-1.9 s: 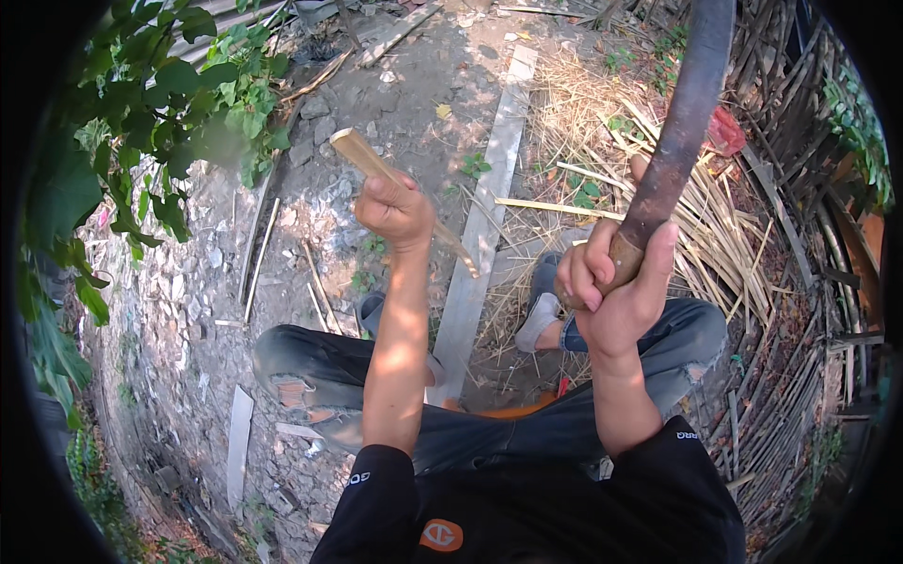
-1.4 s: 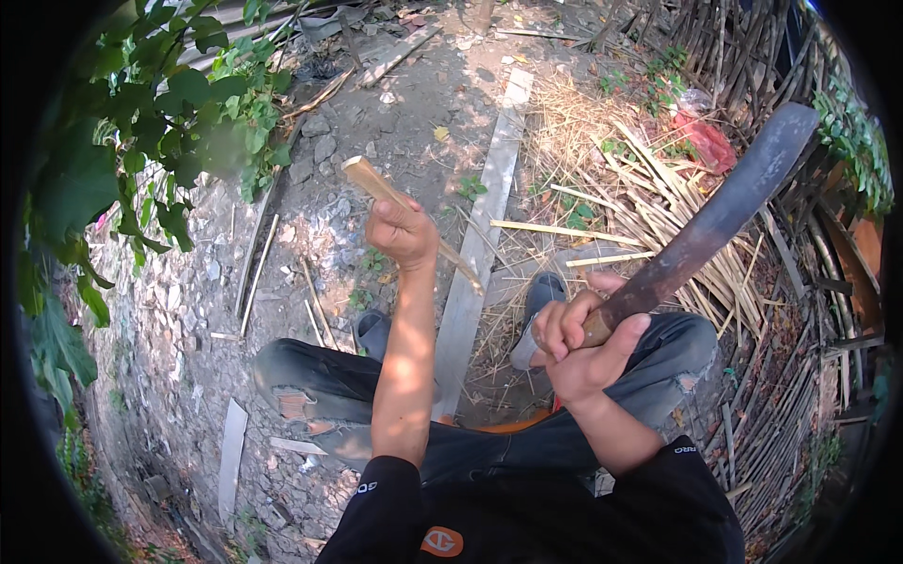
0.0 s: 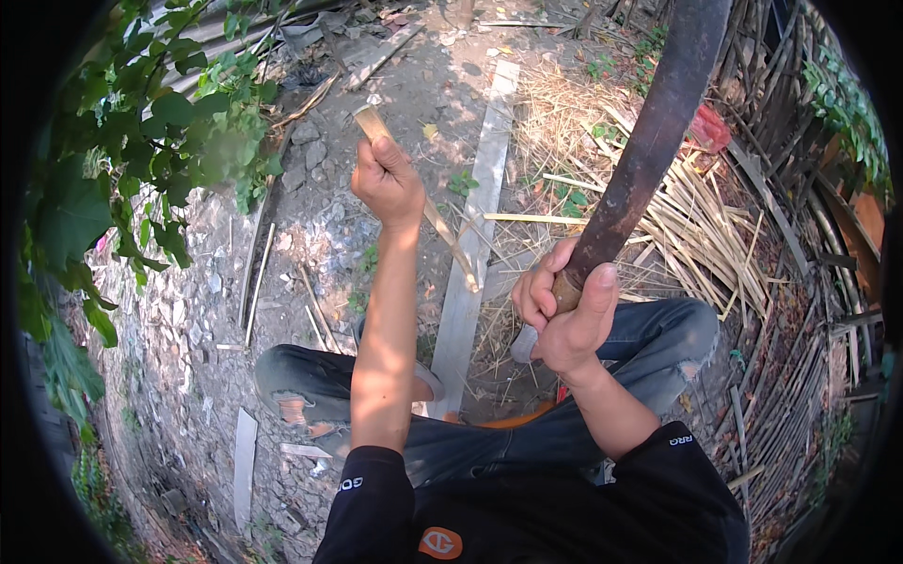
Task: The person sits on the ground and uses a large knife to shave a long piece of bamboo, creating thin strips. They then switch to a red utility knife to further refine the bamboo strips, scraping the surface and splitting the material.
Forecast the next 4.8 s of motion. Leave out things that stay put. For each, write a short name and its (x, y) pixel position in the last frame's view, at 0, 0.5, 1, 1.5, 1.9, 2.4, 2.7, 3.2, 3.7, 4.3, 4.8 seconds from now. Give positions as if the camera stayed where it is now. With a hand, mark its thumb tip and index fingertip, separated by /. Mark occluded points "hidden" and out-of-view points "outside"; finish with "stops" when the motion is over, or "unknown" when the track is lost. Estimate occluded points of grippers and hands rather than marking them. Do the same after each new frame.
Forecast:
large knife with wooden handle: (642, 162) (491, 255) (489, 310) (542, 215) (472, 272) (471, 303) (480, 274) (515, 258) (619, 153) (562, 144) (554, 186)
long bamboo strip: (425, 207) (431, 210) (425, 219) (409, 203) (393, 207) (392, 206) (369, 215) (360, 262) (532, 198) (400, 165) (400, 219)
left hand: (381, 134)/(394, 153) (385, 137)/(401, 155) (367, 155)/(393, 171) (360, 140)/(386, 155) (330, 153)/(355, 166) (334, 151)/(357, 163) (297, 175)/(325, 182) (235, 275)/(266, 272) (265, 285)/(263, 275) (446, 235)/(448, 223) (396, 191)/(396, 172)
right hand: (581, 265)/(534, 271) (513, 262)/(496, 284) (499, 312)/(498, 334) (503, 290)/(484, 296) (482, 297)/(476, 315) (466, 309)/(473, 325) (482, 294)/(479, 316) (484, 261)/(478, 274) (542, 177)/(563, 192) (500, 209)/(529, 214) (509, 244)/(533, 257)

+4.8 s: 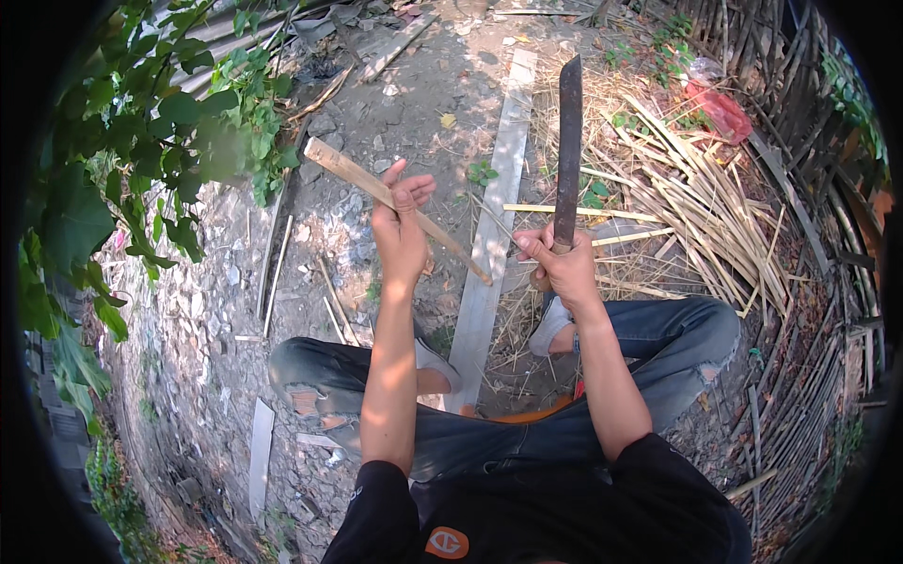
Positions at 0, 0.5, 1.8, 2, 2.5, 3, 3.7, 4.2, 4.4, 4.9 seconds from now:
large knife with wooden handle: (567, 176) (525, 231) (485, 224) (597, 173) (560, 153) (546, 147) (518, 217) (498, 183) (481, 283) (489, 296)
long bamboo strip: (409, 213) (419, 206) (418, 208) (420, 199) (401, 201) (415, 196) (416, 190) (402, 194) (404, 188) (406, 188)
left hand: (404, 185)/(404, 165) (378, 168)/(418, 184) (395, 182)/(423, 205) (404, 165)/(428, 189) (363, 165)/(395, 186) (386, 153)/(415, 175) (365, 150)/(406, 177) (346, 160)/(390, 182) (355, 160)/(397, 181) (356, 159)/(396, 179)
right hand: (522, 237)/(547, 250) (522, 277)/(502, 297) (503, 261)/(491, 293) (546, 256)/(511, 273) (540, 231)/(507, 260) (527, 244)/(500, 267) (508, 279)/(496, 289) (500, 264)/(482, 282) (486, 292)/(485, 320) (492, 301)/(493, 323)

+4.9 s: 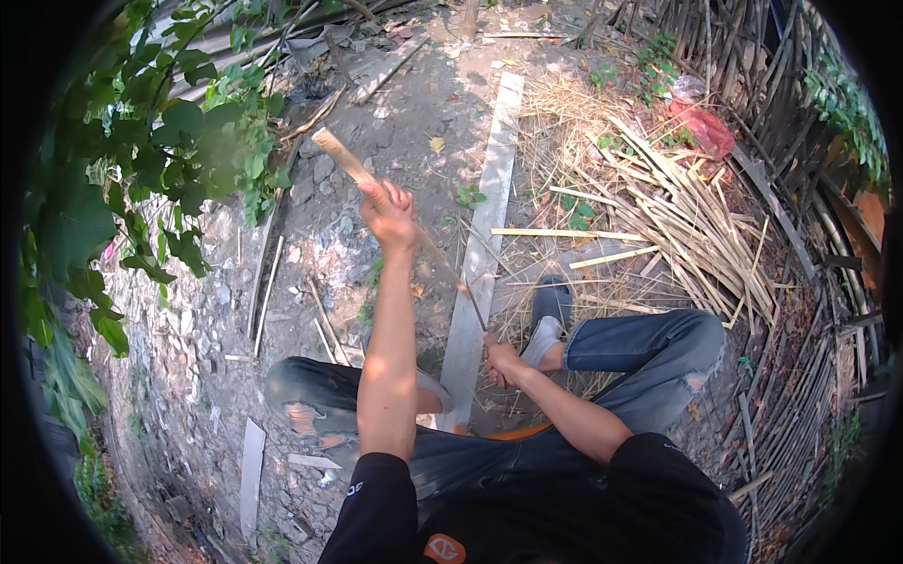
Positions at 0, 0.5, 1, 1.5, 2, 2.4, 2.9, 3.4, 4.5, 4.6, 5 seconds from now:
large knife with wooden handle: (480, 319) (475, 324) (465, 323) (483, 288) (480, 302) (482, 332) (452, 306) (467, 313) (496, 251) (521, 285) (484, 267)
long bamboo strip: (402, 216) (400, 225) (391, 230) (374, 246) (384, 240) (387, 242) (361, 260) (376, 251) (417, 234) (415, 233) (385, 246)
left hand: (355, 187)/(392, 207) (355, 188)/(392, 210) (336, 196)/(375, 215) (300, 216)/(344, 236) (318, 220)/(360, 230) (324, 215)/(366, 228) (288, 234)/(334, 247) (312, 223)/(357, 240) (377, 201)/(410, 226) (373, 200)/(408, 225) (331, 219)/(372, 239)
right hand: (483, 323)/(484, 345) (479, 327)/(484, 344) (464, 328)/(471, 340) (487, 314)/(484, 334) (485, 325)/(482, 349) (480, 337)/(481, 363) (467, 318)/(475, 346) (478, 325)/(481, 351) (500, 300)/(483, 322) (500, 319)/(485, 334) (483, 317)/(473, 334)

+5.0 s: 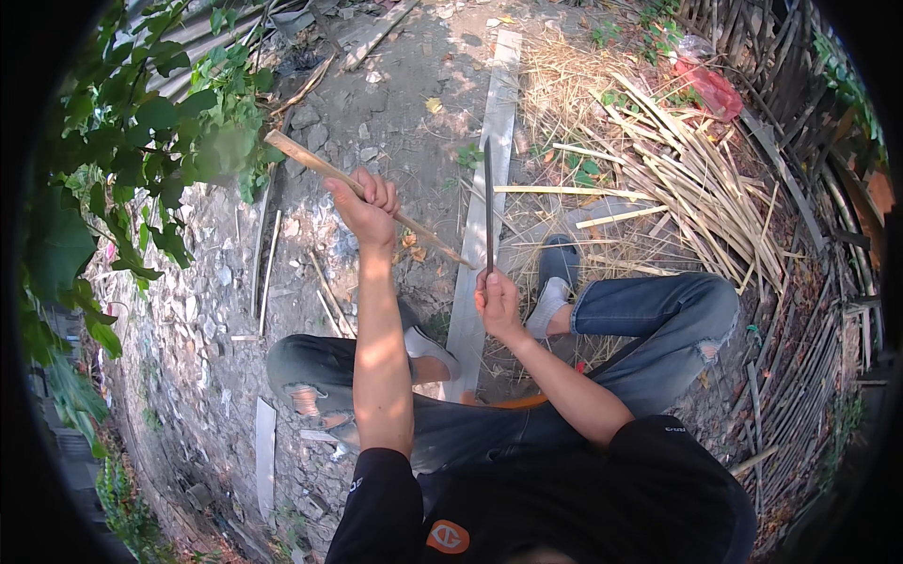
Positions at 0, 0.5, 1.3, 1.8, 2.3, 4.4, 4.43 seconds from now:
large knife with wooden handle: (490, 226) (493, 260) (494, 307) (485, 311) (525, 278) (657, 138) (677, 153)
long bamboo strip: (381, 207) (382, 206) (352, 246) (306, 271) (309, 254) (405, 203) (400, 199)
left hand: (321, 182)/(367, 200) (321, 182)/(368, 198) (270, 239)/(315, 239) (175, 315)/(232, 291) (188, 283)/(245, 263) (368, 158)/(395, 187) (369, 156)/(396, 185)
right hand: (490, 278)/(480, 296) (493, 289)/(491, 300) (491, 312)/(496, 335) (493, 323)/(504, 334) (527, 286)/(526, 311) (632, 222)/(572, 256) (633, 239)/(570, 265)

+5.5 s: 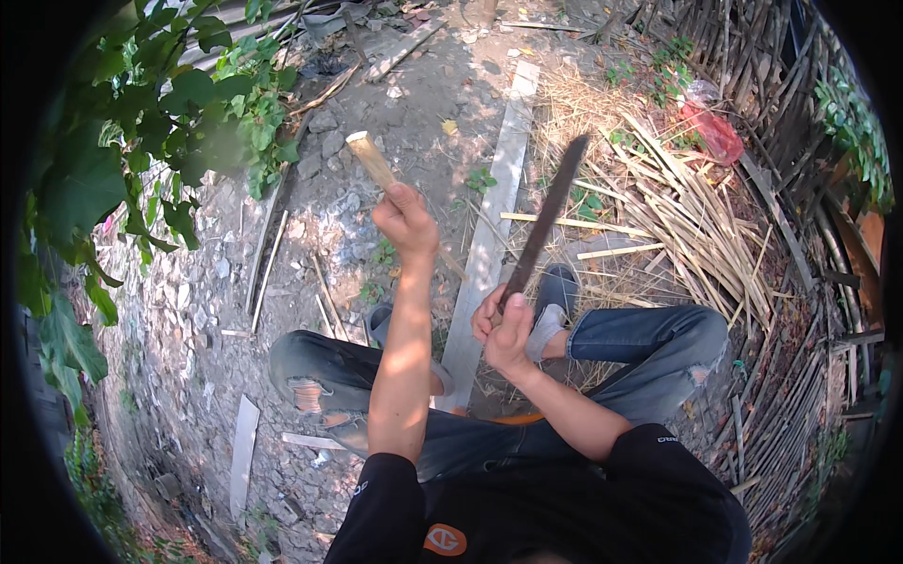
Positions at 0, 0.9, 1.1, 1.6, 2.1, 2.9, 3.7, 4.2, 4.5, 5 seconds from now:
large knife with wooden handle: (540, 235) (489, 304) (514, 200) (480, 262) (481, 268) (504, 257) (580, 151) (497, 259) (486, 273) (523, 255)
long bamboo strip: (418, 223) (415, 223) (397, 238) (390, 234) (398, 231) (398, 223) (422, 229) (411, 222) (411, 218) (436, 226)
left hand: (387, 184)/(414, 211) (378, 188)/(408, 212) (358, 205)/(389, 225) (354, 202)/(386, 222) (362, 195)/(397, 214) (366, 181)/(392, 205) (390, 192)/(418, 215) (382, 182)/(409, 203) (374, 184)/(403, 204) (400, 190)/(425, 211)
right hand: (501, 292)/(486, 317) (496, 303)/(489, 332) (530, 249)/(504, 287) (496, 286)/(486, 318) (490, 287)/(480, 319) (483, 307)/(472, 327) (577, 213)/(535, 248) (505, 282)/(493, 311) (488, 310)/(483, 334) (514, 306)/(507, 323)

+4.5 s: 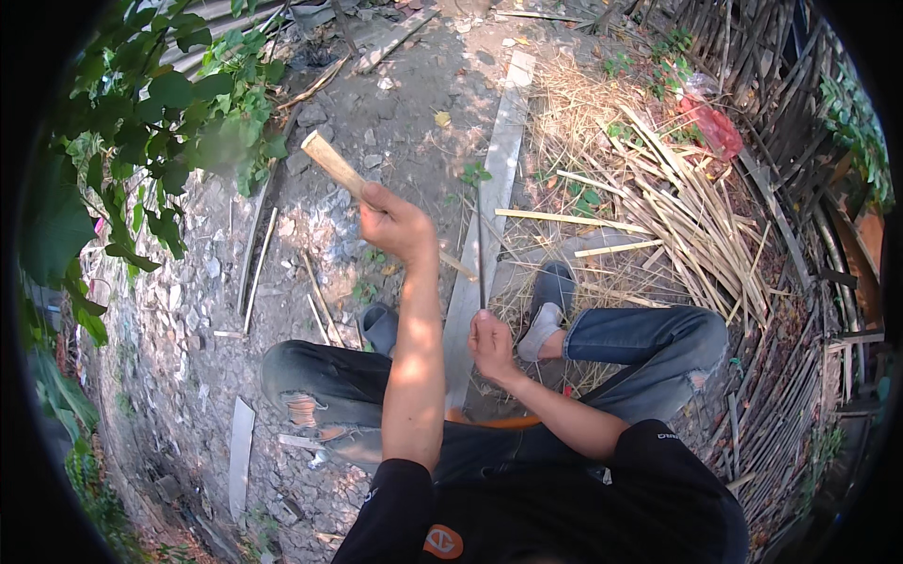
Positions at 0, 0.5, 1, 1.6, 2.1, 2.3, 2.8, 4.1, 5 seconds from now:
large knife with wooden handle: (481, 275) (520, 256) (512, 222) (491, 270) (489, 295) (505, 270) (482, 322) (485, 334) (508, 312)
long bamboo strip: (402, 223) (429, 231) (435, 230) (440, 221) (430, 227) (420, 233) (411, 242) (395, 255) (428, 225)
left hand: (362, 188)/(394, 207) (390, 194)/(417, 214) (418, 182)/(435, 205) (421, 179)/(438, 203) (404, 187)/(428, 209) (395, 193)/(419, 212) (377, 210)/(408, 226) (351, 222)/(385, 231) (383, 201)/(422, 225)
right hand: (484, 313)/(478, 337) (511, 311)/(504, 327) (526, 267)/(500, 305) (503, 277)/(489, 304) (489, 313)/(485, 335) (486, 313)/(482, 326) (481, 338)/(488, 348) (488, 335)/(487, 359) (518, 314)/(508, 344)

